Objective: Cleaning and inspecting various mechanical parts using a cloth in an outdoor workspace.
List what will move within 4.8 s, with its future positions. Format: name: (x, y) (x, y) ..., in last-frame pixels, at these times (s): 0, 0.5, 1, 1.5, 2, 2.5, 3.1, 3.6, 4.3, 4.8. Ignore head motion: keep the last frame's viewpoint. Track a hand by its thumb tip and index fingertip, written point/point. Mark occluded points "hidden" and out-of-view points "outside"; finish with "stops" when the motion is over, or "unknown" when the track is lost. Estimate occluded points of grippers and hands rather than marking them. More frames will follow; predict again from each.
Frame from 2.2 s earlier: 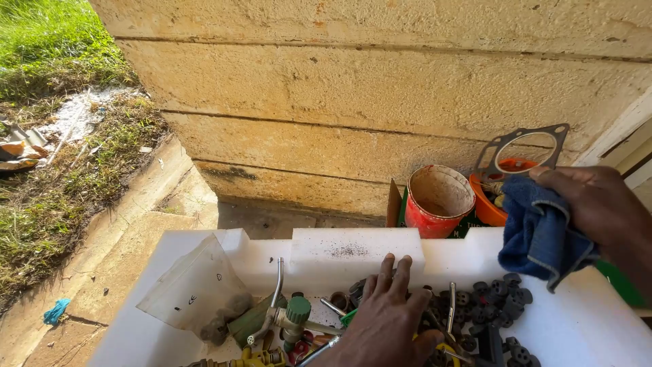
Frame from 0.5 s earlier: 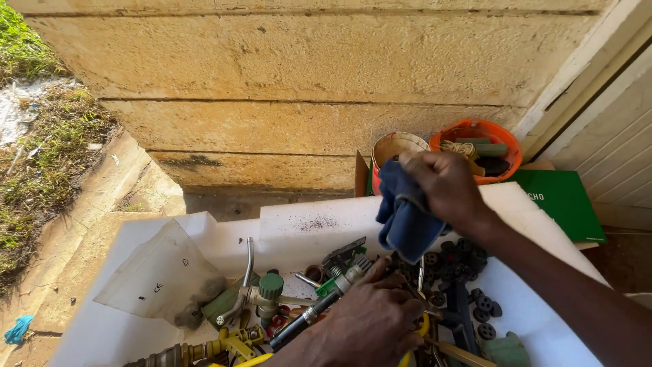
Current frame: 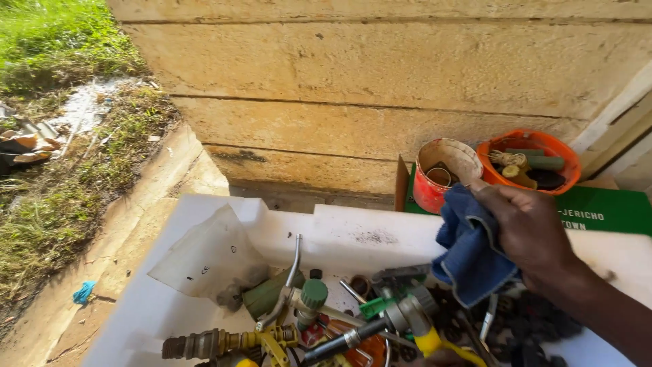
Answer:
blue cloth: (472, 248) (472, 247) (495, 217) (448, 244) (447, 267) (436, 296) (429, 242) (403, 226) (388, 222) (389, 223)
black T-handle with metal bolt: hidden hidden (455, 294) (437, 291) (432, 228) (435, 221) (387, 231) (340, 213) (327, 211) (330, 218)
green tube piece: hidden hidden hidden hidden hidden hidden hidden hidden (537, 314) (560, 169)
right hand: (474, 184)/(469, 212) (478, 185)/(493, 222) (514, 157)/(508, 182) (439, 221)/(421, 214) (434, 237)/(416, 214) (422, 218)/(440, 246) (439, 237)/(418, 186) unknown

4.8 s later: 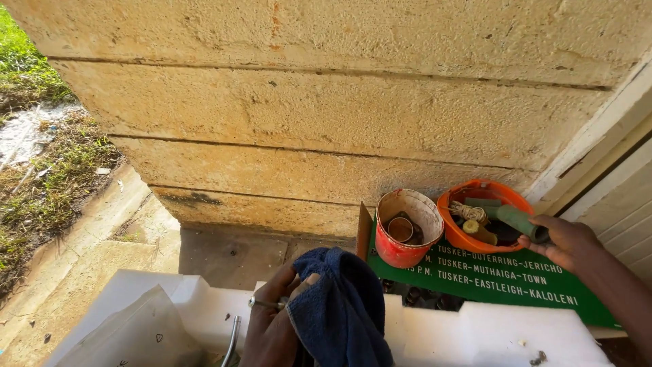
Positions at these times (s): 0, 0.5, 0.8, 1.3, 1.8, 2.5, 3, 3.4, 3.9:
blue cloth: (341, 309) (343, 291) (347, 306) (401, 310) (387, 321) (391, 301) (349, 268) (370, 263) (404, 304)
black T-handle with metal bolt: (269, 304) (278, 301) (282, 294) (322, 341) (353, 320) (345, 323) (318, 294) (345, 302) (365, 343)
green tube piece: (522, 222) (471, 190) (476, 195) stops
left hand: (316, 275)/(329, 257) (324, 276)/(325, 249) (330, 270)/(344, 271) (360, 288)/(370, 330) (374, 312)/(354, 358) (362, 355)/(342, 344) (311, 301)/(312, 311) (349, 332)/(343, 319) (361, 359)/(356, 358)
right hand: (529, 217)/(535, 223) (482, 187)/(485, 190) (392, 252)/(374, 221) (400, 292)/(389, 263) (373, 334)/(360, 291) (370, 300)/(369, 266) (330, 262)/(328, 257) (356, 258)/(352, 244) (389, 331)/(381, 272)

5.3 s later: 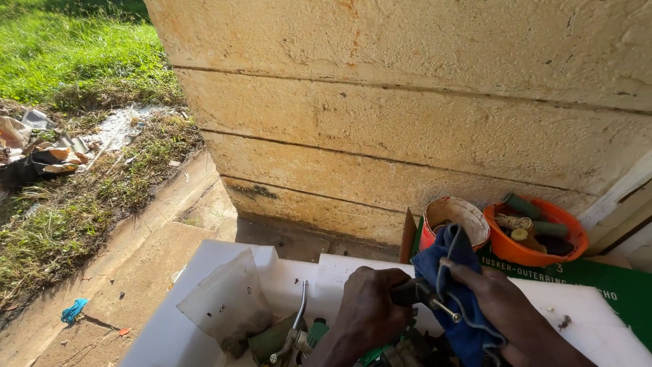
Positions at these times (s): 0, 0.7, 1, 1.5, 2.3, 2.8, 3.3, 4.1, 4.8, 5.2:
blue cloth: (455, 287) (446, 294) (464, 296) (454, 280) (497, 270) (449, 305) (423, 310) (462, 294) (423, 319) (418, 320)
black T-handle with metal bolt: (413, 294) (404, 301) (417, 299) (404, 273) (391, 256) (426, 261) (408, 254) (379, 266) (402, 258) (403, 257)
left hand: (402, 306)/(402, 305) (406, 319)/(403, 317) (406, 303)/(408, 307) (420, 288)/(405, 272) (391, 246)/(407, 260) (420, 267)/(422, 277) (404, 253)/(407, 281) (362, 237)/(412, 262) (397, 251)/(419, 269) (398, 252)/(418, 265)
right hand: (443, 265)/(436, 277) (431, 300)/(424, 278) (454, 263)/(443, 267) (441, 283)/(444, 247) (480, 258)/(475, 251) (435, 313)/(416, 284) (412, 331)/(422, 268) (430, 297)/(421, 262) (420, 343)/(417, 302) (416, 345)/(414, 284)

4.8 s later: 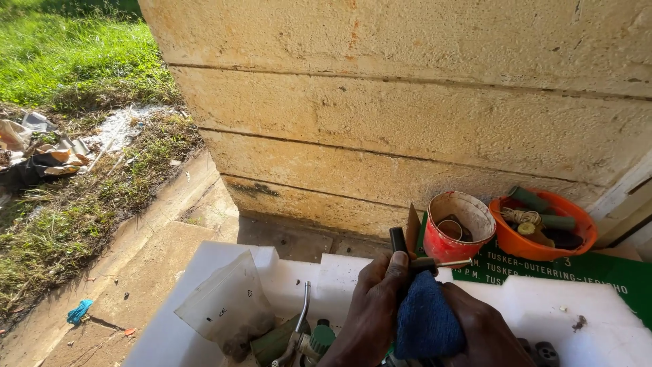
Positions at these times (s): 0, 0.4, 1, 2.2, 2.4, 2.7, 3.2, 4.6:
blue cloth: (428, 319) (423, 321) (450, 300) (450, 291) (436, 310) (402, 344) (487, 312) (428, 324)
black T-handle with metal bolt: (405, 257) (406, 257) (378, 263) (420, 316) (413, 289) (391, 284) (378, 287) (379, 295)
left hand: (401, 250)/(423, 268) (401, 251)/(422, 264) (362, 239)/(408, 250) (424, 264)/(435, 279) (422, 265)/(426, 285) (389, 239)/(414, 267) (384, 238)/(401, 259) (405, 247)/(412, 286)
right hand: (425, 344)/(422, 302) (422, 347)/(418, 283) (422, 296)/(403, 273) (454, 322)/(441, 248) (434, 334)/(430, 269) (408, 342)/(389, 309) (468, 295)/(451, 266) (428, 310)/(412, 276)

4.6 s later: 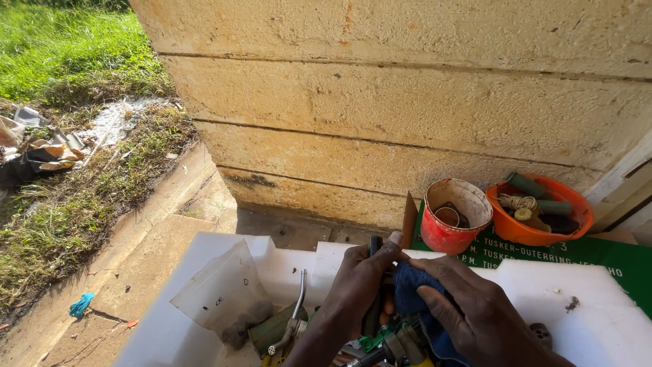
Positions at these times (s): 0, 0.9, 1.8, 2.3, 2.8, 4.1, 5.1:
blue cloth: (423, 304) (415, 316) (432, 306) (450, 277) (451, 288) (466, 283) (469, 283)
black T-handle with metal bolt: (375, 277) (389, 257) (403, 251) (417, 226) (418, 228) (421, 238) (429, 226)
left hand: (400, 230)/(407, 268) (419, 249)/(410, 263) (415, 242)/(419, 249) (412, 242)/(419, 253) (406, 241)/(417, 240) (426, 263)/(442, 246) (426, 266)/(424, 265)
right hand: (424, 290)/(407, 258) (416, 296)/(407, 296) (438, 269)/(417, 284) (453, 266)/(460, 238) (458, 257)/(434, 259) (468, 246)/(461, 245) (478, 246)/(466, 244)

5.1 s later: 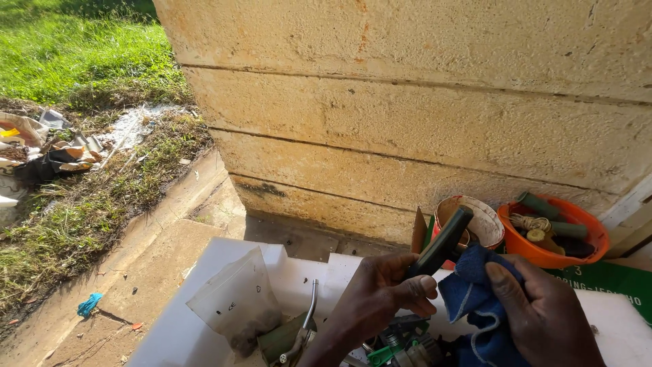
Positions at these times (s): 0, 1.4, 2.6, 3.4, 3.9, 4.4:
blue cloth: (481, 304) (450, 307) (450, 335) (479, 317) (499, 319) (588, 288)
black T-handle with metal bolt: (442, 245) (424, 310) (408, 270) (450, 243) (484, 231) (619, 201)
left hand: (438, 285)/(436, 283) (422, 257)/(417, 286) (390, 238)/(401, 252) (418, 270)/(418, 297) (414, 261)/(404, 238) (430, 293)/(425, 283)
right hand: (491, 266)/(478, 264) (450, 296)/(437, 268) (440, 298)/(417, 315) (470, 272)/(449, 273) (496, 249)/(477, 259) (624, 204)/(616, 221)

